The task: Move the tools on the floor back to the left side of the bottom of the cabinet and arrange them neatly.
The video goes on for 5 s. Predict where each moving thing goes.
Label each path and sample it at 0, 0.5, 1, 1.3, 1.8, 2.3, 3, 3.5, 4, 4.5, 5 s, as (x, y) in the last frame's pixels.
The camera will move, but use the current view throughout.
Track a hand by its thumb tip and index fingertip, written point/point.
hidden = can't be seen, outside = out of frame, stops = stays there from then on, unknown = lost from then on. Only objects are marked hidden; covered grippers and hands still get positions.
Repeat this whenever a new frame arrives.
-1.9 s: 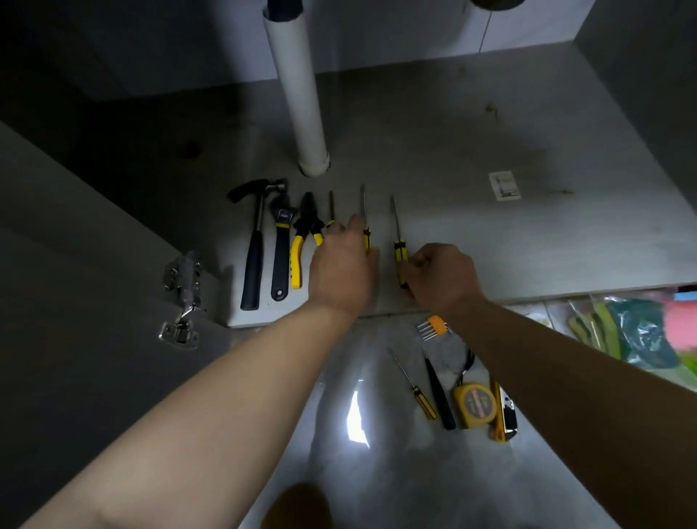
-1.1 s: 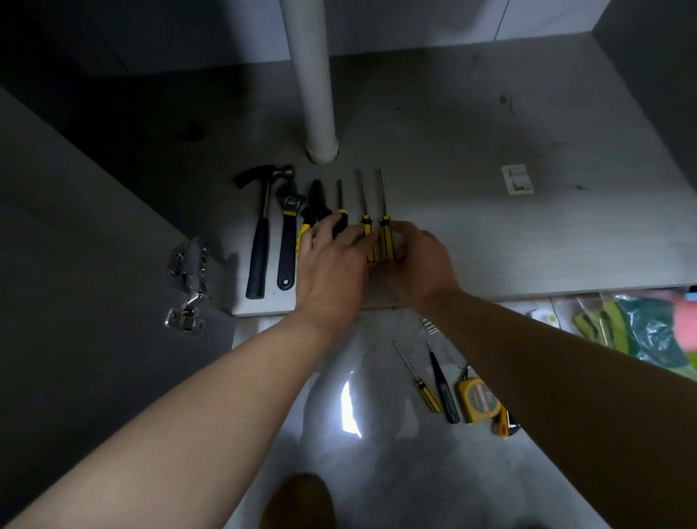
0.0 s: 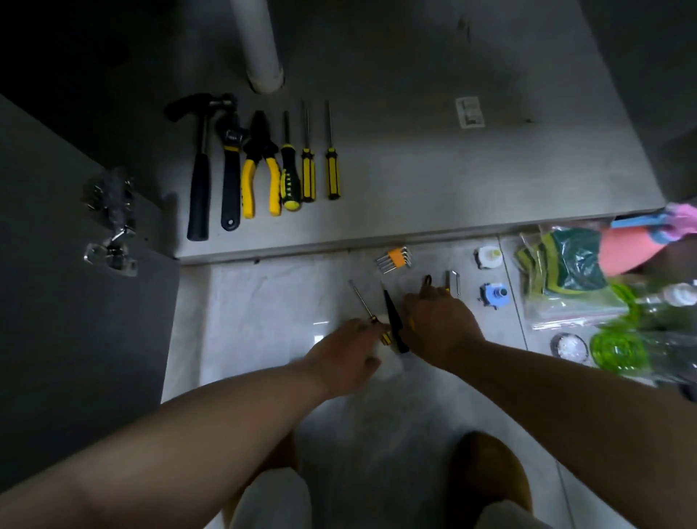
small yellow screwdriver: (372, 316) (360, 319) (357, 156) (361, 155) (354, 154) (358, 149) stops
black tweezers: (394, 320) (382, 314) (422, 200) (412, 171) (416, 168) (408, 164) (408, 164) (408, 164) (408, 164) hidden hidden
hex key set in orange holder: (394, 259) (394, 259) (394, 259) (394, 259) (394, 259) (394, 259) (397, 257) (377, 235) (347, 202) (366, 155) (444, 143)
yellow and black utility knife: (452, 286) (452, 286) (452, 286) (452, 286) (452, 286) (452, 286) (465, 301) (460, 225) (379, 146) (405, 125) (405, 125)
left hand: (376, 358)/(388, 329) (365, 355)/(371, 340) (369, 194)/(368, 178) (373, 176)/(373, 157) (357, 183)/(365, 163) (424, 329)/(423, 302) (393, 284)/(414, 252) (366, 301)/(372, 284) (350, 185)/(354, 183) (358, 134)/(355, 132) (458, 140)/(458, 149)
right hand: (399, 331)/(410, 311) (384, 323)/(401, 315) (424, 207)/(430, 212) (411, 178)/(423, 175) (411, 174)/(431, 166) (459, 329)/(467, 319) (449, 336)/(464, 328) (440, 275)/(455, 269) (373, 185)/(393, 176) (385, 135)/(374, 151) (480, 138)/(473, 132)

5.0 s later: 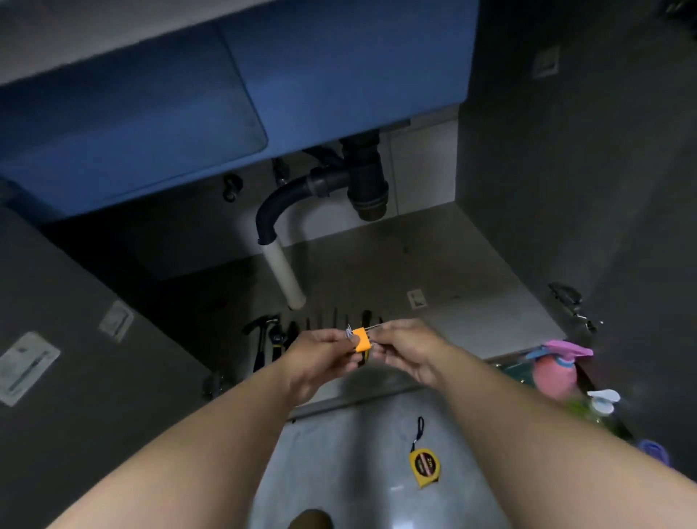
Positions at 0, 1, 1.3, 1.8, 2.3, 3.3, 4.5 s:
hex key set in orange holder: (360, 339) (350, 296) stops
yellow and black utility knife: (367, 320) (367, 320) (367, 323) (364, 321) (361, 322) (365, 338) (365, 338)
yellow tape measure: (425, 465) (425, 465) (425, 465) (425, 465) (425, 465) (428, 453) (384, 292)
small blue plastic part: hidden hidden hidden hidden hidden (469, 433) (403, 329)
left hand: (358, 340)/(360, 343) (345, 300)/(343, 301) (373, 340)/(376, 316) (379, 335)/(370, 319) (374, 336)/(366, 320) (423, 471)/(441, 450) (385, 299)/(386, 280)
right hand: (371, 336)/(367, 335) (392, 353)/(385, 333) (394, 365)/(383, 339) (392, 368)/(384, 336) (397, 369)/(384, 338) (473, 446)/(464, 424) (404, 336)/(400, 320)

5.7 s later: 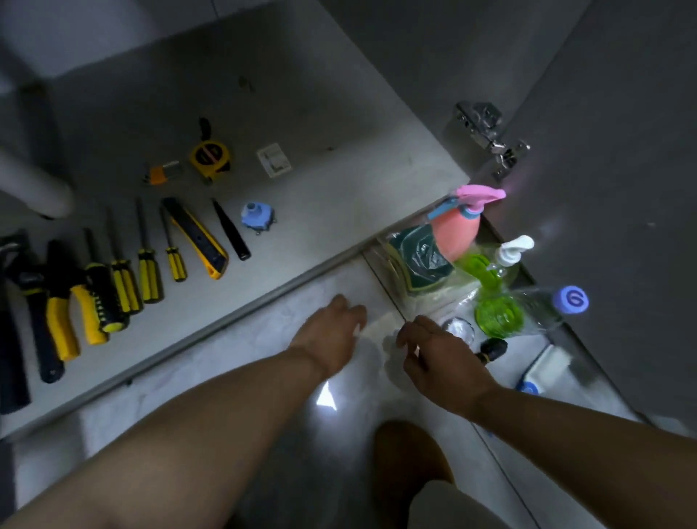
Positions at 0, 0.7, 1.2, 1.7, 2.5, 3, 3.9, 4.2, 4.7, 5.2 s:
small white plastic part: hidden (266, 162) (245, 178) stops
tape roll with yellow label: (458, 330) (458, 330) (458, 330) (458, 330) (458, 330) (401, 310) (204, 238) (191, 234) (197, 232) (226, 221)
small black bundle: (490, 351) (490, 351) (490, 351) (490, 351) (490, 351) (486, 390) (336, 225) (294, 177) (279, 167) (283, 171)
left hand: (350, 334)/(361, 321) (181, 217)/(196, 214) (166, 222)/(183, 217) (315, 264)/(332, 263) (446, 386)/(482, 349) (445, 359)/(477, 330) (233, 258)/(206, 224) (200, 240)/(190, 212) (186, 238)/(184, 210) (218, 226)/(223, 195)
right hand: (409, 359)/(400, 348) (258, 175)/(271, 156) (237, 178)/(255, 163) (391, 212)/(378, 204) (487, 374)/(490, 349) (484, 393)/(482, 390) (345, 228)/(342, 219) (299, 175)/(300, 173) (289, 172)/(289, 168) (218, 233)/(232, 216)

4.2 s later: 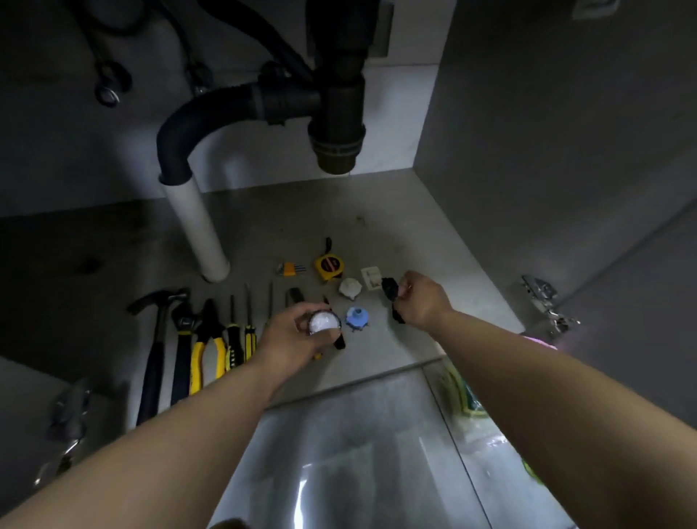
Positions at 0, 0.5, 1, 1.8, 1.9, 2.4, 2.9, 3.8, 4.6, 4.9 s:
tape roll with yellow label: (323, 325) (322, 323) (351, 322) (389, 331) stops
small black bundle: (393, 298) (377, 284) stops
blue and white scrub brush: outside outside outside outside outside outside outside (405, 431) (393, 366) (367, 337)
clear bag of sponges: (470, 406) (470, 406) (470, 406) (470, 406) (470, 406) (470, 406) (470, 406) (476, 393) (480, 402) (467, 279)
left hand: (339, 334)/(332, 311) (320, 327)/(326, 307) (349, 326)/(359, 306) (325, 338)/(340, 329) (331, 337)/(350, 333) (482, 453)/(494, 461) (470, 511)/(489, 518) (417, 433)/(415, 421) (410, 355)/(409, 361) (372, 324)/(379, 329)
right hand: (402, 299)/(402, 298) (388, 292)/(387, 289) (357, 334)/(362, 321) (388, 343)/(399, 323) (399, 340)/(406, 324) outside outside (487, 396)/(478, 421) (504, 417)/(483, 403) (471, 279)/(471, 285)

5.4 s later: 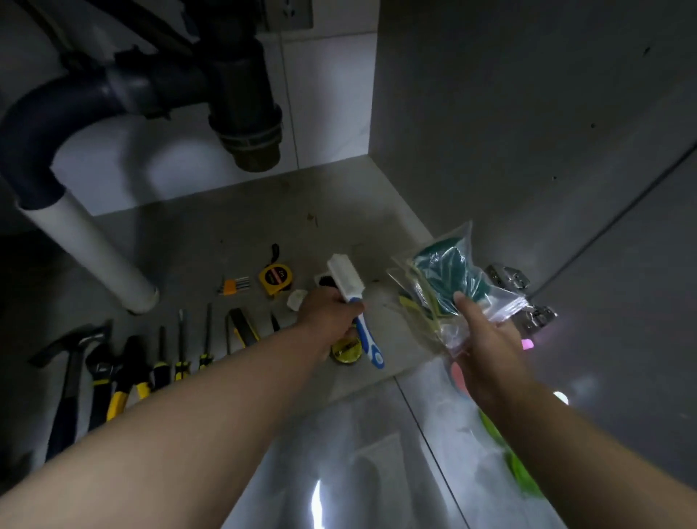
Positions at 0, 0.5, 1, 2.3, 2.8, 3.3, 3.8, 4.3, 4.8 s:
tape roll with yellow label: (346, 349) (346, 349) (346, 349) (346, 349) (346, 349) (346, 349) (347, 346) (338, 334) (340, 333)
small black bundle: (327, 282) (327, 282) (327, 282) (327, 282) (327, 282) (333, 301) (315, 273) (314, 263) (314, 273)
blue and white scrub brush: (356, 309) (368, 295) (359, 267) (359, 267) (367, 288) (356, 286) stops
clear bag of sponges: (455, 286) (446, 267) (421, 274) (438, 238) stops
left hand: (365, 303)/(360, 309) (370, 289)/(343, 255) (436, 262)/(408, 261) (420, 217)/(415, 230) (338, 293)/(350, 278) (338, 300)/(336, 294) (313, 282)/(322, 276) (315, 304)/(333, 287) (533, 446)/(567, 425)
right hand: (452, 296)/(458, 297) (444, 277)/(460, 272) (420, 282)/(433, 286) (424, 286)/(421, 290) (371, 327)/(369, 293) (368, 320)/(366, 288) (337, 344)/(342, 318) (351, 356)/(342, 333) (589, 528)/(618, 506)

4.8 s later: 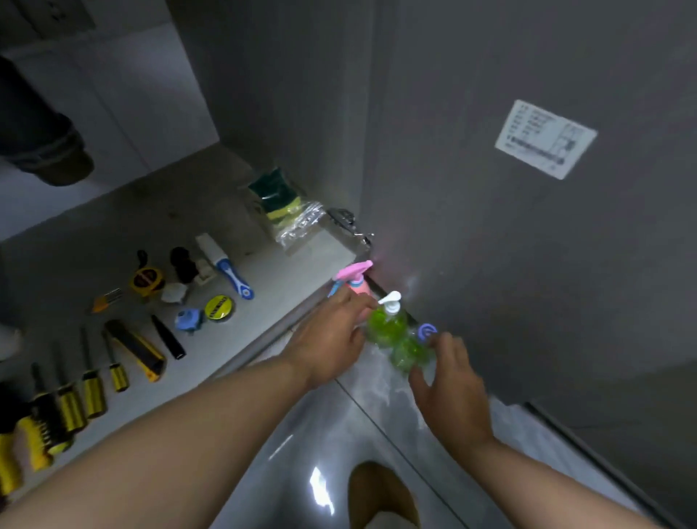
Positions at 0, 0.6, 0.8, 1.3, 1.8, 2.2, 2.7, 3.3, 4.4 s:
clear bottle with purple cap: (415, 348) (353, 355) (317, 323) (307, 232) (314, 231) stops
pump bottle of green soap: (388, 322) (388, 322) (388, 322) (388, 322) (370, 335) (334, 356) (253, 363) (147, 296) (185, 302)
pink spray bottle: (354, 280) (354, 280) (354, 280) (354, 280) (354, 280) (354, 280) (342, 299) (232, 255) (180, 227)
left hand: (359, 331)/(379, 308) (373, 393)/(360, 327) (348, 348)/(325, 301) (325, 238)/(296, 213) (302, 304)/(300, 288) (350, 377)/(328, 334) (260, 359)/(244, 325) (144, 280)/(127, 265) (188, 283)/(163, 270)
right hand: (412, 371)/(424, 349) (356, 336)/(362, 325) (321, 299)/(327, 279) (388, 322)/(394, 295) (390, 319)/(383, 314) (340, 323)/(345, 326) (339, 291)/(351, 283) (255, 228)/(257, 225) (190, 326)/(188, 274)

